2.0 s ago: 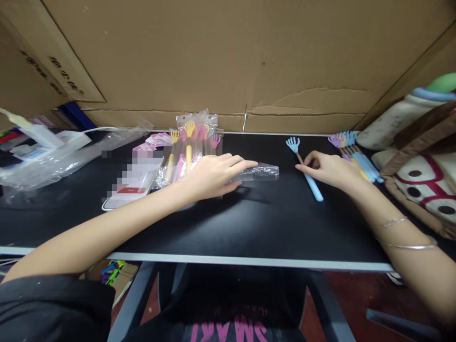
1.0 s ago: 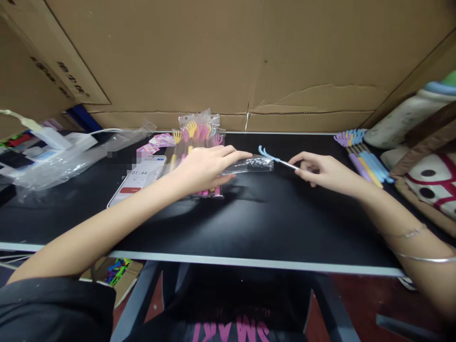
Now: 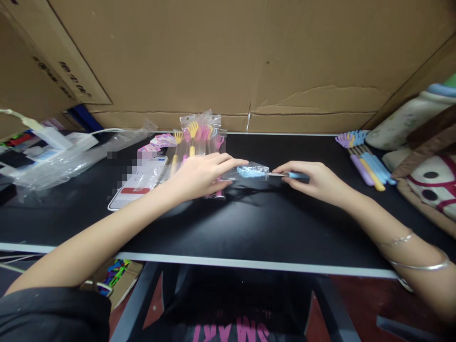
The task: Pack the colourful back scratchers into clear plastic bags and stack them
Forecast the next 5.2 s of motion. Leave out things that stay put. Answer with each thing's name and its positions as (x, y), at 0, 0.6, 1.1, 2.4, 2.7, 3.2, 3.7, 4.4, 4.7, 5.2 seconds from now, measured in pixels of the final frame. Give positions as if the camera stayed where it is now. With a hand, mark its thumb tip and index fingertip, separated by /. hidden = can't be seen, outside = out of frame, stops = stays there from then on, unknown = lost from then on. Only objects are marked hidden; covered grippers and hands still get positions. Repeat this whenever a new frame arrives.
blue back scratcher: (284, 175) (279, 176) (288, 171) (279, 180) (281, 175) (292, 168) (286, 173) (287, 175) (281, 178) (283, 173)
clear plastic bag: (241, 172) (242, 173) (239, 168) (247, 181) (249, 171) (249, 159) (253, 169) (254, 179) (255, 184) (254, 172)
left hand: (230, 178)/(244, 162) (230, 180)/(243, 164) (228, 175)/(238, 159) (232, 187)/(246, 169) (236, 186)/(246, 160) (227, 168)/(229, 149) (232, 175)/(237, 161) (235, 183)/(246, 168) (238, 188)/(250, 172) (230, 173)/(235, 153)
right hand: (286, 179)/(273, 174) (286, 177)/(271, 174) (291, 173)/(277, 170) (278, 183)/(271, 180) (280, 178)/(273, 174) (290, 171)/(283, 167) (282, 176)/(276, 173) (283, 175)/(274, 175) (279, 178)/(270, 179) (283, 175)/(278, 172)

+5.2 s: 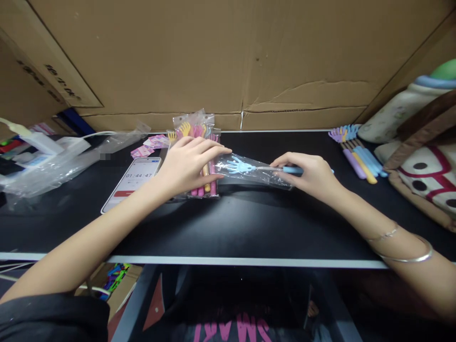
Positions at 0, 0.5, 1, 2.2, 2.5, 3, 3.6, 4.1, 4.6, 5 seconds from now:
blue back scratcher: (276, 169) (275, 169) (272, 167) (259, 167) (260, 167) (260, 166) (263, 167) (258, 169) (254, 171) (257, 167)
right hand: (277, 171)/(272, 169) (275, 172)/(281, 170) (282, 172)/(279, 166) (279, 171)/(276, 168) (279, 171)/(278, 167) (277, 172)/(278, 168) (278, 173)/(280, 169) (276, 175)/(278, 170) (274, 175)/(271, 170) (278, 173)/(276, 169)

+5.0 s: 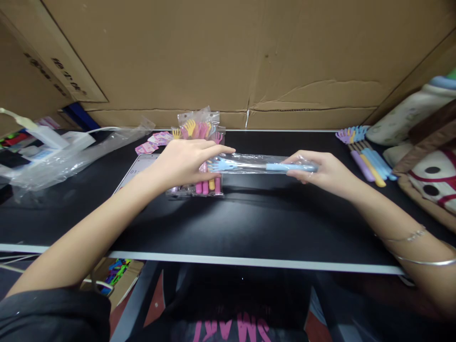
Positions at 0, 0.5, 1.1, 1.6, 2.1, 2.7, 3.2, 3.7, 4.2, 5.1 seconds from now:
blue back scratcher: (263, 166) (264, 167) (264, 165) (265, 164) (263, 163) (260, 149) (251, 155) (247, 161) stops
clear plastic bag: (256, 163) (258, 165) (258, 162) (259, 161) (259, 158) (258, 147) (257, 156) (255, 162) stops
left hand: (219, 171)/(229, 151) (220, 170)/(230, 152) (213, 171)/(222, 147) (208, 167)/(215, 147) (211, 167)/(216, 148) (211, 162)/(214, 142) (211, 168)/(217, 148) (211, 168)/(218, 152) (216, 171)/(220, 153) (215, 163)/(207, 155)
right hand: (285, 173)/(282, 169) (286, 175)/(285, 169) (284, 172)/(282, 167) (285, 171)/(284, 166) (288, 171)/(291, 159) (314, 136)/(291, 143) (306, 152)/(297, 151) (300, 159)/(282, 157) (299, 158)/(281, 155) (300, 160)/(284, 158)

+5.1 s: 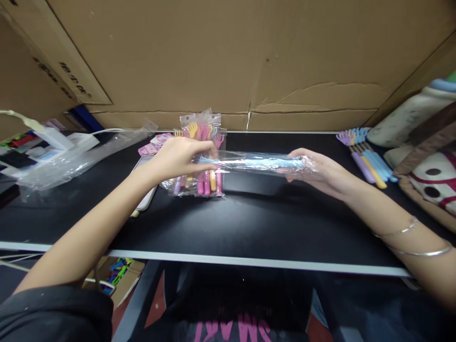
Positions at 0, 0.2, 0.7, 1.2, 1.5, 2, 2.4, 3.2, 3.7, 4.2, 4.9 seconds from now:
blue back scratcher: (247, 162) (247, 163) (248, 164) (252, 155) (252, 156) (278, 138) (262, 159) (250, 172) stops
clear plastic bag: (255, 162) (255, 160) (256, 160) (261, 149) (261, 150) (286, 136) (265, 171) (250, 176) (249, 176) (247, 172) (247, 170)
left hand: (217, 165)/(209, 156) (215, 163)/(207, 155) (217, 165)/(212, 158) (220, 161)/(215, 155) (223, 162)/(218, 155) (235, 141)/(235, 136) (248, 136)/(250, 138) (242, 207)/(250, 190) (254, 211)/(249, 208) (246, 207)/(246, 208) (252, 205)/(244, 206)
right hand: (300, 162)/(285, 160) (300, 162)/(287, 158) (304, 162)/(287, 159) (297, 161)/(283, 148) (298, 152)/(284, 149) (324, 141)/(318, 131) (287, 184)/(275, 181) (264, 202)/(262, 196) (266, 204)/(261, 205) (265, 214)/(262, 212) (261, 206)/(264, 208)

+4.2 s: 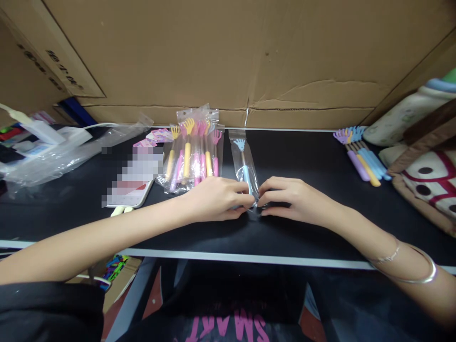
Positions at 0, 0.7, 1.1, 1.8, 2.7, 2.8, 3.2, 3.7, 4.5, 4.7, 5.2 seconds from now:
left hand: (243, 204)/(242, 205) (248, 202)/(241, 203) (245, 197)/(238, 199) (243, 192)/(236, 195) (234, 204)/(241, 198) (231, 209)/(242, 198) (229, 230)/(243, 195) (230, 229)/(246, 192) (233, 239)/(249, 194) stops
right hand: (261, 211)/(259, 209) (257, 203)/(261, 206) (254, 193)/(258, 197) (252, 193)/(256, 196) (266, 199)/(252, 197) (268, 202)/(251, 197) unknown

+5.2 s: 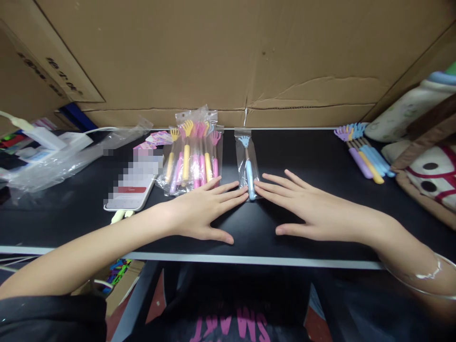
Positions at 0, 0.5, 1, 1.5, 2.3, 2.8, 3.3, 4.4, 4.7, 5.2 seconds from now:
blue back scratcher: (249, 166) (249, 167) (249, 166) (248, 165) (248, 165) (247, 163) (239, 165) (241, 167) (242, 166) (246, 165)
clear plastic bag: (248, 164) (248, 165) (248, 164) (248, 164) (247, 163) (246, 159) (237, 161) (239, 164) (241, 164) (246, 164)
left hand: (235, 243)/(249, 195) (235, 243)/(250, 195) (236, 241)/(249, 195) (237, 200)/(245, 191) (240, 197)/(242, 192) (243, 202)/(254, 193) (244, 211)/(248, 196) (238, 201)/(245, 190) (236, 201)/(244, 190) (233, 209)/(245, 187)
right hand: (274, 233)/(250, 189) (275, 234)/(252, 193) (271, 232)/(251, 195) (267, 199)/(253, 193) (258, 190)/(259, 193) (261, 183)/(261, 185) (259, 199)/(246, 196) (263, 196)/(251, 190) (264, 198)/(250, 192) (269, 217)/(248, 191)

